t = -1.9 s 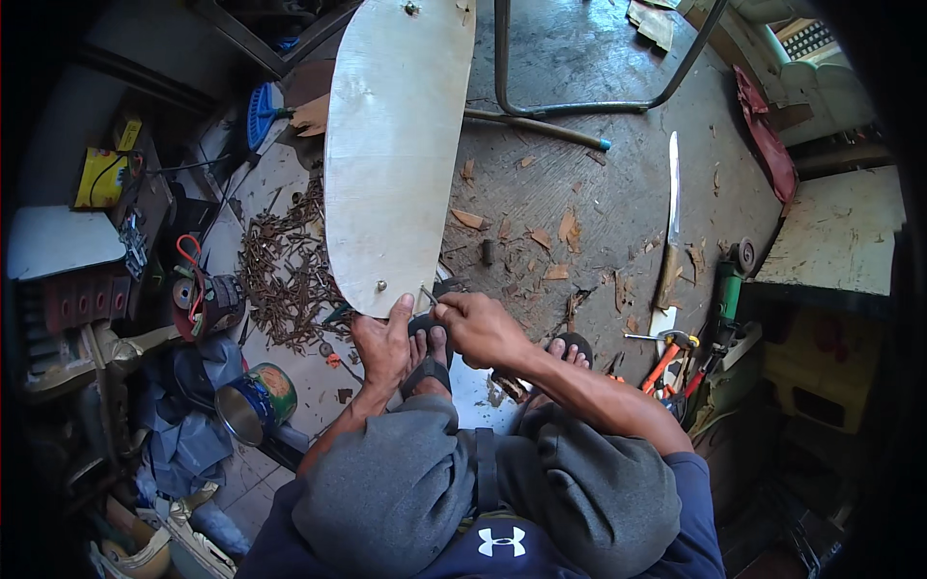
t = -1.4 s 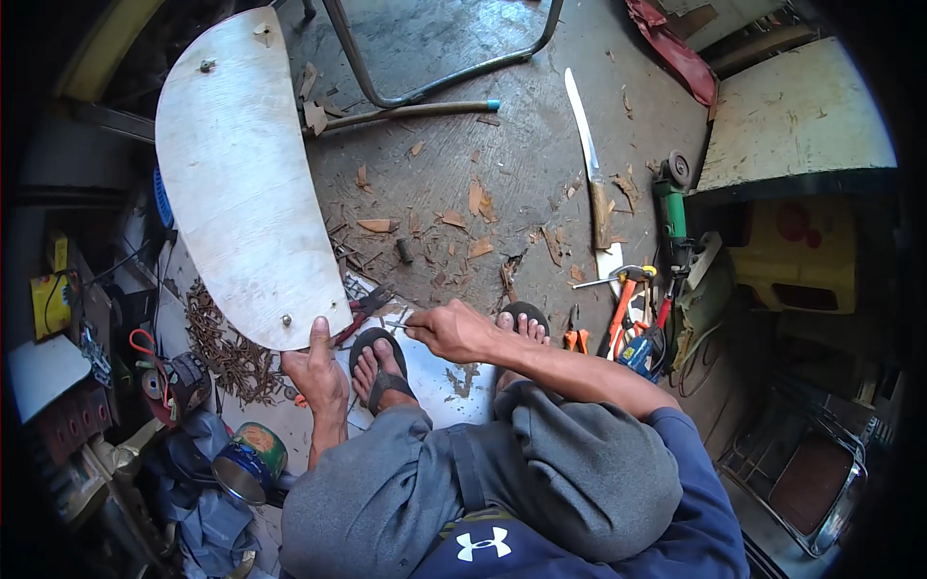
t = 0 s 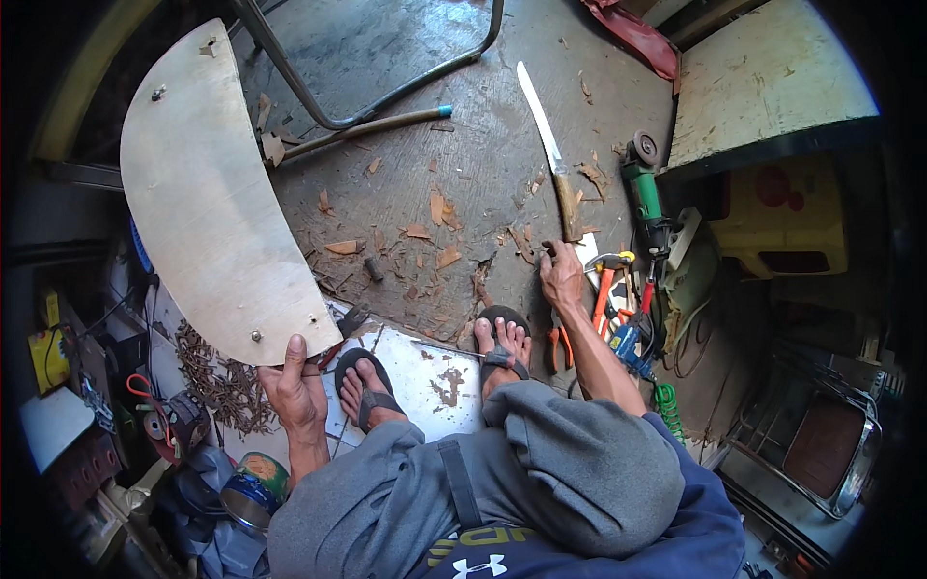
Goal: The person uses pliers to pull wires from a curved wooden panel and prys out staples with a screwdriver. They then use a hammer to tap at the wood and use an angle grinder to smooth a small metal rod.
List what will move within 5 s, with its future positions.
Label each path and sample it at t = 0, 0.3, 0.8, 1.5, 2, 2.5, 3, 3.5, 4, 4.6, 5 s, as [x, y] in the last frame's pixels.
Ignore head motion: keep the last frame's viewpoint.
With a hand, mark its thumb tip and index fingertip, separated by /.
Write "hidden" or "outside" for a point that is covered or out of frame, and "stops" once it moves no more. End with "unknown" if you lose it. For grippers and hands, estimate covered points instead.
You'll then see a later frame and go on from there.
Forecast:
curved plywood panel: [214, 203] [228, 205] [245, 206] [242, 206] [245, 197] [238, 202] [240, 211] [243, 200] [246, 195] [259, 188] [262, 186]
small metal bolt: [547, 249] [523, 249] [347, 304] [336, 303] [341, 298] [336, 303] [346, 302] [338, 306] hidden hidden hidden
left hand: [296, 337]/[271, 313] [305, 332]/[281, 306] [324, 325]/[307, 302] [324, 322]/[320, 306] [328, 322]/[319, 309] [320, 325]/[305, 308] [321, 323]/[312, 307] [328, 325]/[320, 312] [333, 327]/[323, 315] [335, 323]/[328, 312] [340, 322]/[333, 309]
right hand: [540, 254]/[545, 247] [516, 253]/[522, 250] [361, 311]/[353, 294] [349, 311]/[343, 296] [349, 312]/[347, 296] [344, 313]/[347, 295] [355, 305]/[355, 290] [350, 313]/[347, 298] [364, 313]/[340, 297] [357, 309]/[345, 296] [353, 306]/[353, 296]

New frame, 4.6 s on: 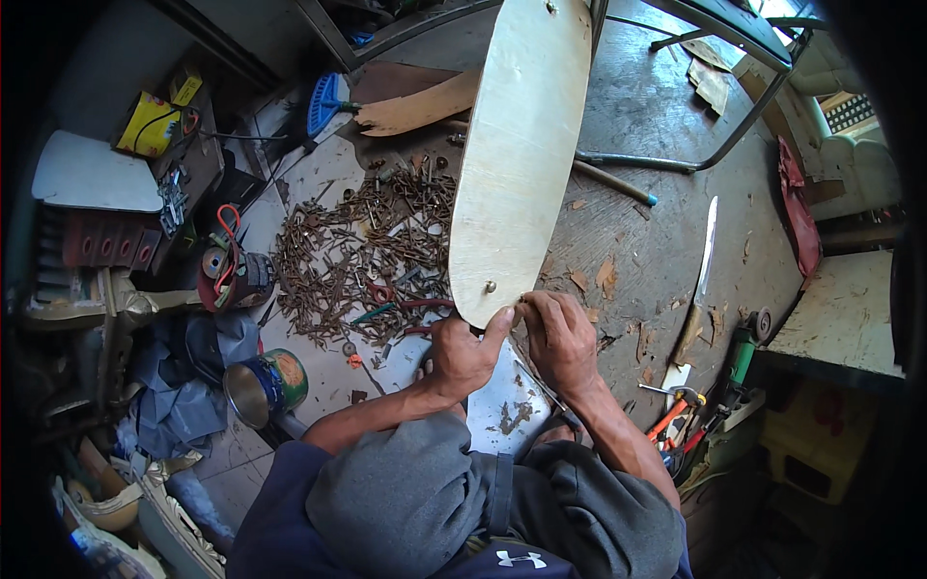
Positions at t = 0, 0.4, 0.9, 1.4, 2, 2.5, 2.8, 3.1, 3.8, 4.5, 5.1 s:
curved plywood panel: [519, 159] [521, 160] [476, 167] [416, 184] [380, 165] [407, 137] [410, 139] [391, 139] [381, 116] [384, 115] [418, 108]
small metal bolt: hidden hidden [502, 293] [444, 276] [406, 271] [444, 273] [448, 271] [437, 267] [437, 244] [442, 249] [449, 250]
yellow-handled screwdriver: [671, 392] [671, 392] [671, 392] [671, 392] [671, 392] [671, 392] [664, 389] [703, 359] [559, 387] [515, 334] [519, 337]
orange-handled claw hammer: [669, 417] [669, 417] [669, 417] [669, 417] [669, 417] [669, 417] [669, 417] [664, 390] [664, 311] stops
left hand: [506, 312]/[502, 298] [509, 313]/[506, 299] [487, 301]/[485, 290] [424, 282]/[408, 258] [387, 269]/[383, 250] [413, 272]/[402, 249] [417, 270]/[408, 248] [408, 268]/[397, 246] [398, 251]/[390, 229] [408, 257]/[400, 237] [416, 261]/[409, 243]
right hand: [527, 313]/[532, 298] [525, 308]/[533, 300] [533, 319]/[544, 305] [603, 429]/[612, 420] [626, 439]/[636, 428] [667, 391]/[669, 378] [663, 398]/[665, 385] [719, 365]/[719, 360] [557, 398]/[556, 357] [536, 362]/[527, 328] [543, 358]/[526, 334]

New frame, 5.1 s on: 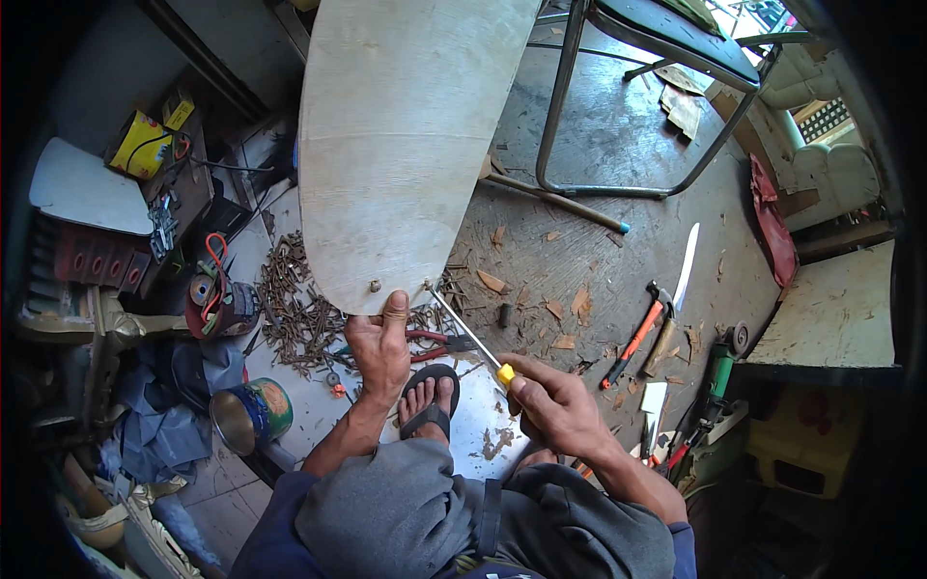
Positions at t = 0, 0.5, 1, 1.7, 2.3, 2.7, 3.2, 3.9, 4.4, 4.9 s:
curved plywood panel: [398, 148] [456, 154] [453, 137] [458, 134] [465, 144] [472, 140] [482, 153] [437, 147] [424, 144] [430, 156]
yellow-handled screwdriver: [494, 363] [491, 358] [482, 352] [479, 351] [478, 357] [479, 352] [485, 354] [480, 350] [485, 366] [480, 364]
left hand: [396, 294]/[389, 277] [400, 296]/[395, 291] [395, 294]/[388, 289] [385, 291]/[380, 288] [389, 292]/[384, 286] [393, 293]/[385, 286] [400, 293]/[391, 285] [402, 294]/[394, 286] [407, 292]/[399, 274] [420, 297]/[410, 286]
right hand: [518, 382]/[502, 361] [506, 390]/[511, 348] [496, 376]/[504, 355] [497, 376]/[496, 378] [495, 377]/[488, 379] [494, 385]/[500, 361] [495, 383]/[496, 343] [498, 383]/[492, 343] [496, 384]/[481, 363] [490, 380]/[478, 351]

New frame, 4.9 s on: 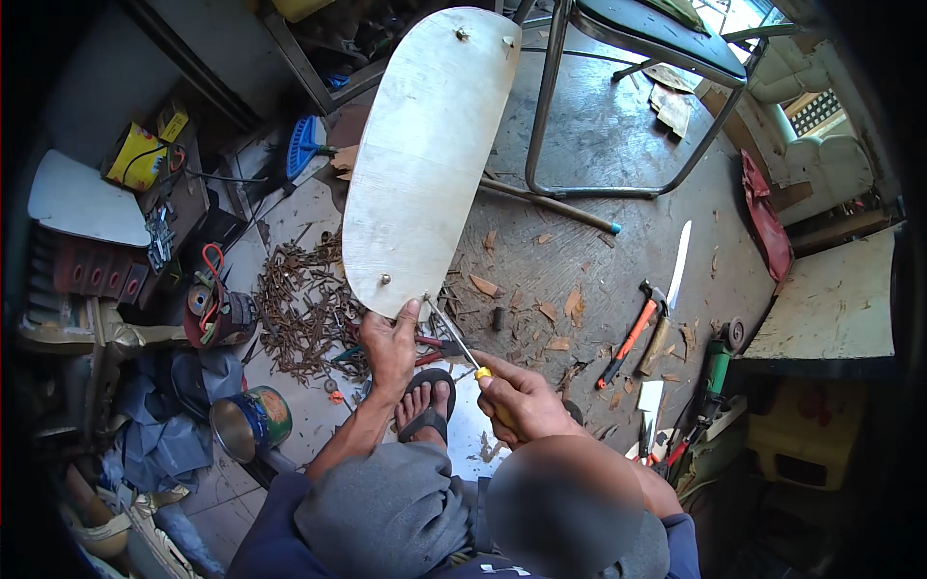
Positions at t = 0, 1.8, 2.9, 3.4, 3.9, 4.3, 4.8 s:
curved plywood panel: [423, 162] [444, 204] [409, 217] [405, 219] [396, 232] [415, 233] [442, 242]
small metal bolt: [427, 297] hidden hidden hidden [417, 318] [510, 327] hidden
yellow-handled screwdriver: [475, 366] [442, 368] [415, 345] [432, 335] [463, 331] [548, 364] [568, 377]
left hand: [415, 301]/[406, 291] [414, 312]/[403, 302] [390, 312]/[382, 310] [400, 313]/[391, 305] [404, 316]/[394, 300] [409, 321]/[395, 299] [415, 321]/[401, 299]
right hand: [485, 382]/[473, 353] [470, 375]/[466, 365] [483, 381]/[460, 340] [490, 351]/[476, 326] [497, 347]/[501, 325] [557, 383]/[565, 372] [565, 399]/[570, 390]

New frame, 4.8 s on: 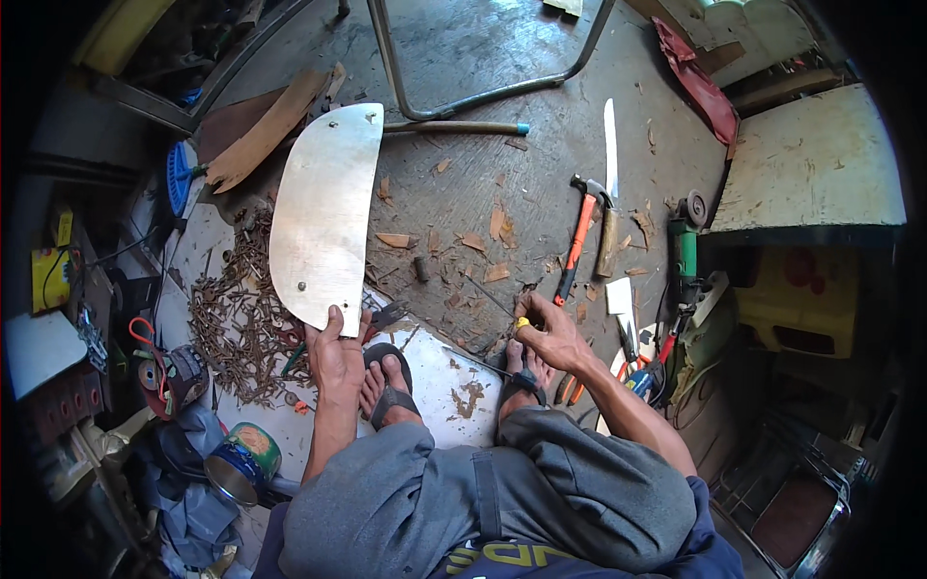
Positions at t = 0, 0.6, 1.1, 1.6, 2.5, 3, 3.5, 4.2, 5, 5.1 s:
curved plywood panel: [326, 217] [342, 206] [354, 206] stops
yellow-handled screwdriver: [511, 314] [519, 336] [517, 315] [478, 290] [439, 305] [448, 299] [440, 310] [454, 287] [465, 271] [457, 287]
green angle grinder: [685, 253] [685, 253] [685, 253] [685, 253] [648, 262] [598, 292] [576, 293] [559, 273] [571, 300] [574, 302]
left hand: [334, 308]/[316, 290] [352, 299]/[344, 286] [369, 315]/[369, 310] [480, 316]/[474, 302] [434, 328]/[424, 315] [444, 325]/[434, 306] [552, 388]/[537, 322] [467, 319]/[458, 300] [468, 286]/[456, 270] [456, 303]/[446, 290]
right hand: [520, 334]/[524, 321] [521, 351]/[525, 344] [512, 337]/[513, 322] [511, 280]/[505, 272] [649, 266]/[639, 252] [600, 296]/[576, 278] [597, 288]/[564, 260] [538, 292]/[555, 265] [555, 319]/[567, 296] [557, 318]/[569, 297]

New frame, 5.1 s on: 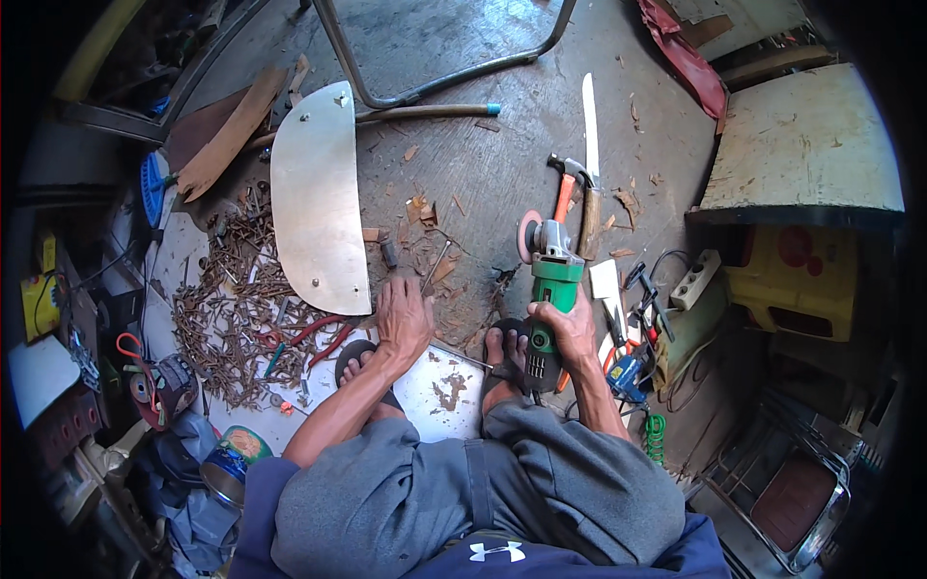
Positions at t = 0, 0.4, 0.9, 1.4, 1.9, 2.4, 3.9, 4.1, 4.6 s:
yellow-handled screwdriver: [429, 279] [427, 286] [383, 291] [373, 290] [383, 291] [390, 297] [393, 356] stops
green angle grinder: [552, 289] [547, 294] [526, 318] [517, 321] [518, 283] [499, 277] [520, 285] stops
left hand: [432, 294]/[420, 282] [417, 304]/[417, 292] [387, 295]/[387, 285] [377, 294]/[378, 286] [383, 300]/[381, 291] [388, 304]/[385, 296] [388, 325]/[383, 324] [390, 304]/[386, 307] [388, 297]/[386, 297]
right hand: [535, 307]/[548, 283] [535, 313]/[543, 288] [531, 341]/[512, 318] [525, 347]/[504, 322] [513, 320]/[534, 270] [508, 311]/[529, 254] [516, 322]/[540, 280] [518, 323]/[542, 283] [517, 328]/[541, 288]

